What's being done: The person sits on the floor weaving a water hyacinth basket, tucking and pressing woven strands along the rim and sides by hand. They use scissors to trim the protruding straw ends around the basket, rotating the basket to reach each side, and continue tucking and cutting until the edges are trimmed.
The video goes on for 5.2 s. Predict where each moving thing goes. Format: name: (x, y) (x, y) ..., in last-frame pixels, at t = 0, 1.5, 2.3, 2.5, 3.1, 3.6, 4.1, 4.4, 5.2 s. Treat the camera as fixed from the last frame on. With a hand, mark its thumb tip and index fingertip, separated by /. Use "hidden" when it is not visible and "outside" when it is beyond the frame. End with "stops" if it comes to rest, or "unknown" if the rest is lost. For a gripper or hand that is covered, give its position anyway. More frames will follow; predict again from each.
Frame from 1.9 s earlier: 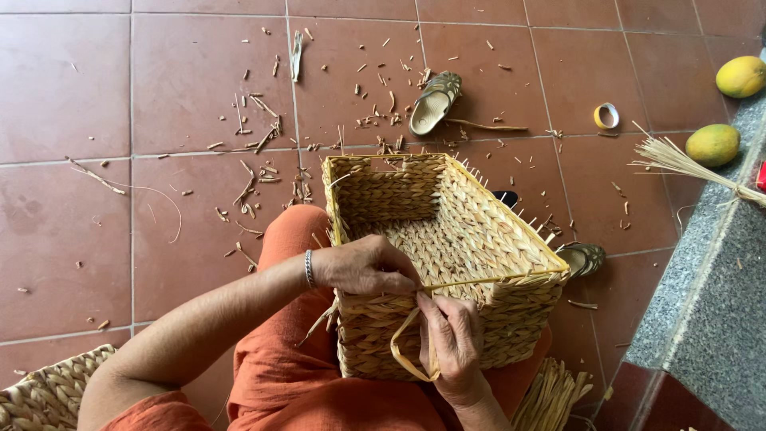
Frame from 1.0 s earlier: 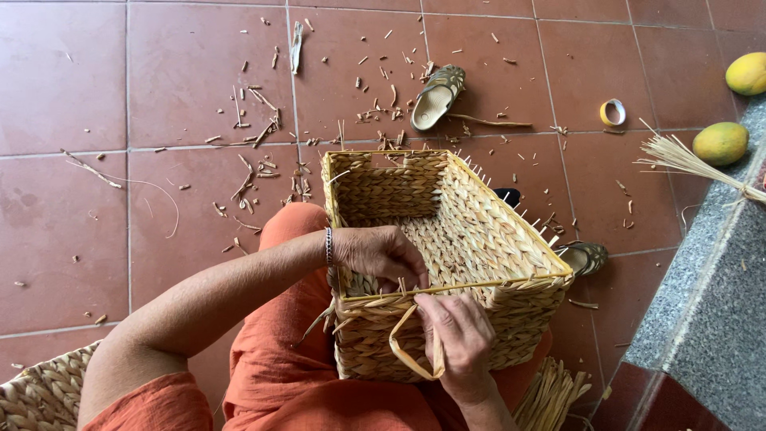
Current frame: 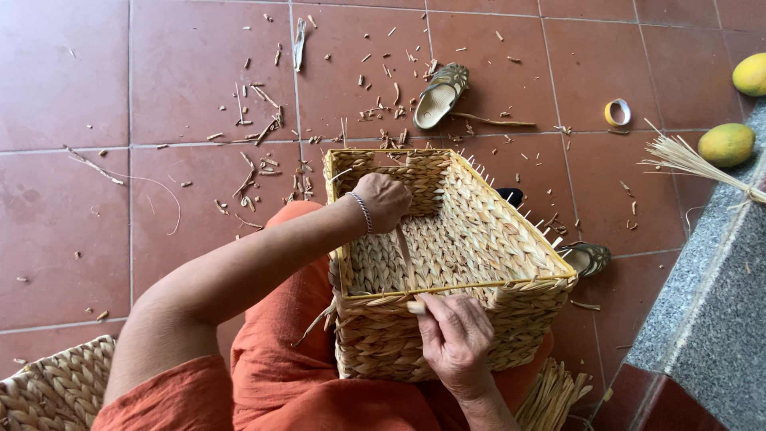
flat water hyacinth weaving strand: (405, 254) (477, 273) (432, 285) (436, 303) (498, 356) (456, 291) (424, 279) (414, 276) (412, 274)
left hand: (395, 216)/(382, 207) (439, 276)/(445, 278) (403, 292)/(399, 284) (406, 287)/(400, 282) (398, 290)/(408, 267) (401, 284)/(403, 275) (400, 284)/(403, 270) (402, 283)/(406, 275) (398, 268)/(421, 271)
right hand: (420, 308)/(426, 297) (452, 299)/(466, 298) (442, 292)/(446, 297) (433, 303)/(440, 315) (469, 329)/(473, 312) (473, 316)/(480, 303) (431, 304)/(431, 285) (427, 298)/(422, 282) (428, 301)/(423, 282)

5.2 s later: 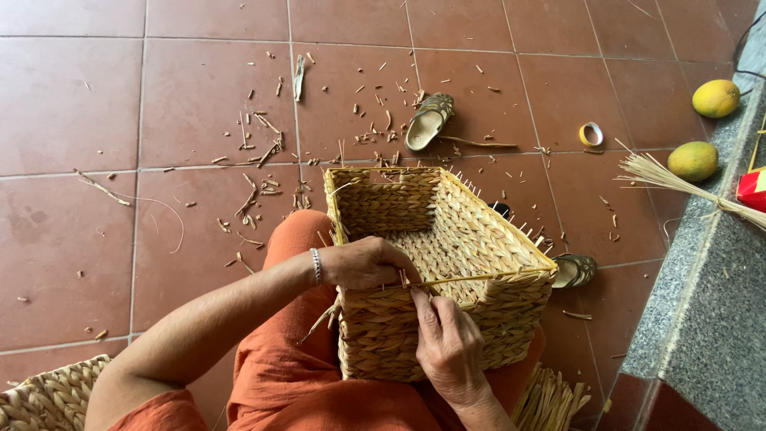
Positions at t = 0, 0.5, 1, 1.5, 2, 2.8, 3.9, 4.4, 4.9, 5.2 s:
woven water hyacinth basket: (433, 272) (433, 271) (434, 271) (431, 272) (428, 274) (412, 277) (365, 216) (318, 185) (283, 163) (321, 200)
large black-handled scissors: hidden hidden hidden hidden hidden hidden hidden (403, 347) (397, 342) (422, 350)
flat water hyacinth weaving strand: (409, 284) (414, 282) (416, 289) (371, 252) (354, 243) (371, 138) stops
left hand: (396, 277)/(417, 279) (409, 278)/(417, 279) (357, 226)/(345, 221) (331, 223)/(323, 209) (391, 273)/(396, 272) (317, 331)/(303, 279) (270, 206)/(260, 185) unknown
right hand: (425, 309)/(420, 289) (425, 292)/(431, 282) (429, 308)/(434, 278) (412, 291)/(425, 283) (441, 284)/(438, 255) (520, 319)/(539, 299) (442, 276)/(443, 274) (438, 373)/(438, 369) (382, 354)/(380, 364) (387, 332)/(390, 339)

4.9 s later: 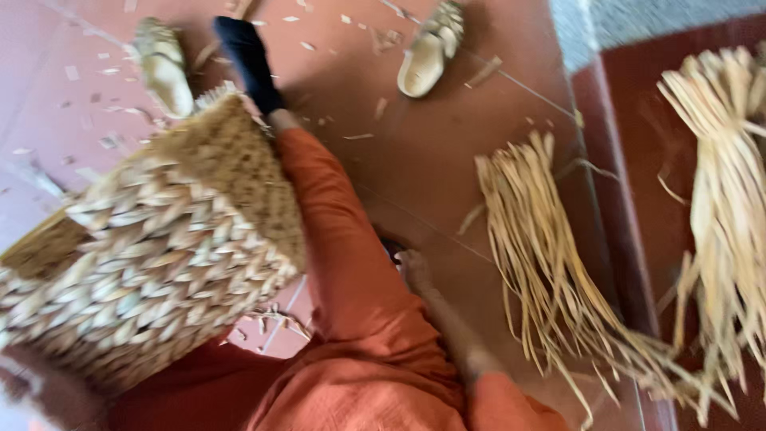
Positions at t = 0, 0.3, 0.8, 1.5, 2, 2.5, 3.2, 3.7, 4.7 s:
woven water hyacinth basket: (150, 251) (193, 251) (195, 247) (223, 235) (212, 240) (202, 246) (211, 237) (236, 221) (215, 242)
large black-handled scissors: (393, 251) (415, 236) (453, 210) (369, 182) (316, 176) (324, 172) (353, 184) (354, 180) (459, 189)
left hand: (41, 357)/(1, 344) (97, 338)/(70, 329) (156, 270)/(135, 267) (231, 189)/(224, 182) (233, 198)/(228, 195) (217, 199)/(211, 199) (211, 201)/(206, 176) (235, 177)/(238, 169) (256, 248)/(228, 210)
right hand: (396, 266)/(404, 272) (382, 250)/(391, 249) (439, 215)/(448, 204) (399, 211)/(391, 155) (348, 188)/(314, 148) (352, 188)/(318, 143) (377, 210)/(355, 155) (378, 210)/(351, 155) (451, 202)/(453, 188)

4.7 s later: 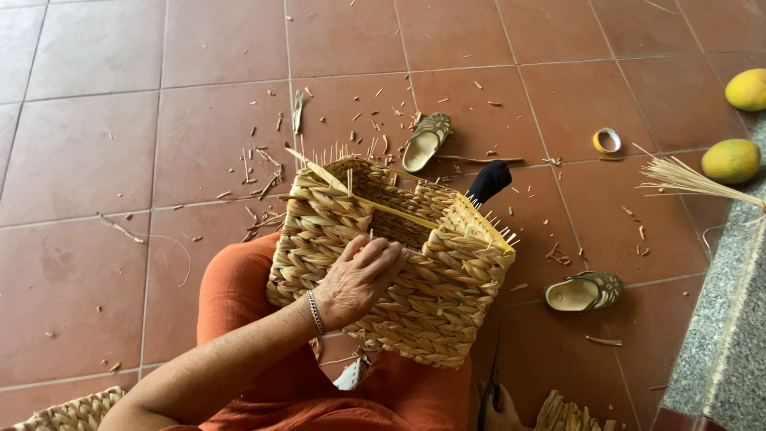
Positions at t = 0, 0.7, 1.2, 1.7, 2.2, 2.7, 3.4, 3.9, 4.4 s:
woven water hyacinth basket: (389, 261) (381, 261) (381, 256) (375, 257) (374, 257) (368, 257) (363, 256) (369, 257) (369, 255)
large black-handled scissors: (492, 385) (471, 397) (473, 407) (473, 407) (473, 407) (473, 407) (473, 407) (473, 407) hidden
left hand: (384, 283)/(406, 249) (377, 273)/(398, 251) (381, 278)/(402, 239) (390, 283)/(403, 245) (389, 283)/(402, 246) (395, 279)/(399, 249) (433, 250)/(451, 234) (431, 272)/(460, 244) (422, 266)/(452, 246)
right hand: (481, 388)/(490, 379) (459, 404)/(461, 396) (494, 232)/(501, 213) (473, 222)/(478, 231) (475, 217)/(481, 226) (469, 253)/(482, 244) (458, 262)/(458, 246) (469, 268)/(475, 257) (464, 268)/(460, 246)

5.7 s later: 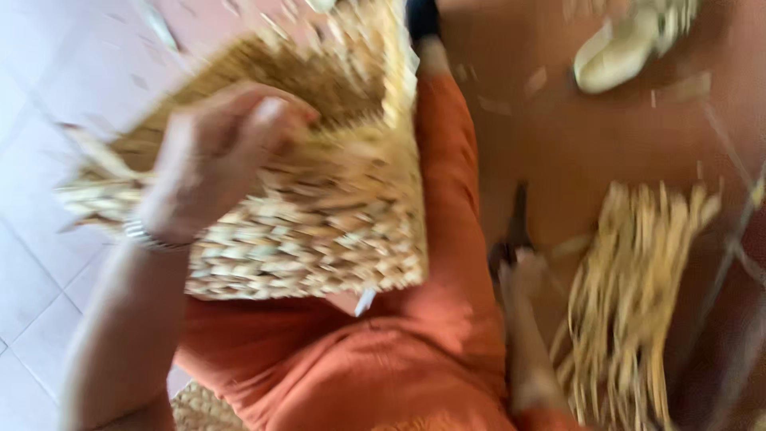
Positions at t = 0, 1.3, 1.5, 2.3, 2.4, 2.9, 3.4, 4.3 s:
woven water hyacinth basket: (281, 174) (302, 210) (310, 206) (337, 183) (337, 182) (343, 179) stops
large black-handled scissors: (515, 237) (580, 188) (530, 166) (495, 158) (497, 156) (517, 169) (487, 164) (460, 152)
left hand: (283, 109)/(302, 111) (338, 154)/(331, 149) (251, 226)/(230, 210) (279, 241)/(215, 220) (279, 240)/(215, 219) (284, 237)/(218, 217) stops
right hand: (498, 257)/(519, 248) (576, 236)/(590, 147) (523, 219)/(529, 129) (492, 205)/(484, 126) (498, 201)/(488, 122) (516, 222)/(525, 130) (497, 213)/(502, 125) (477, 183)/(455, 107)

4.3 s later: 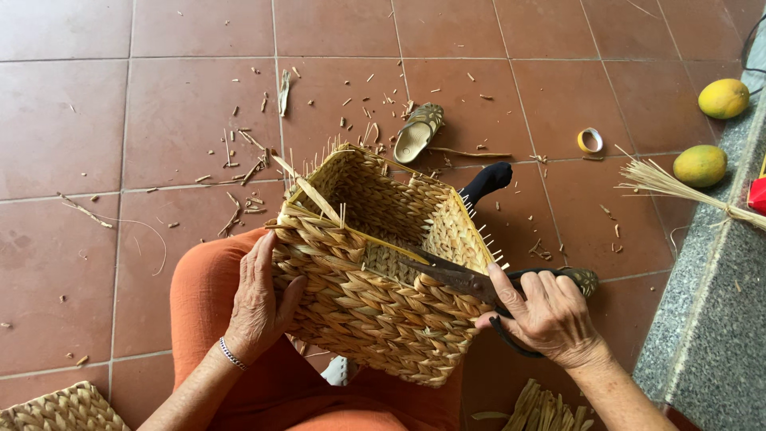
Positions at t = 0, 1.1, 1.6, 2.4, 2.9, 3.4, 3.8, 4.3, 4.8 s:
woven water hyacinth basket: (381, 266) (401, 268) (393, 267) (396, 267) (400, 267) (400, 267) (405, 261) (404, 261) (396, 264)
large black-handled scissors: (481, 290) (470, 278) (444, 248) (461, 253) (422, 259) (421, 253) (551, 253) (533, 283) (521, 282)
left hand: (300, 281)/(269, 233) (322, 271)/(307, 230) (328, 274)/(311, 229) (330, 271)/(310, 227) (331, 224)/(322, 219) (331, 225)/(325, 226) (284, 265)/(280, 252) (313, 293)/(294, 255) (362, 277)/(383, 252)
right hand: (478, 317)/(493, 262) (461, 319)/(482, 257) (429, 285)/(448, 220) (454, 300)/(470, 234) (431, 291)/(439, 235) (425, 280)/(433, 226) (522, 269)/(559, 240) (499, 296)/(524, 279) (487, 296)/(513, 281)

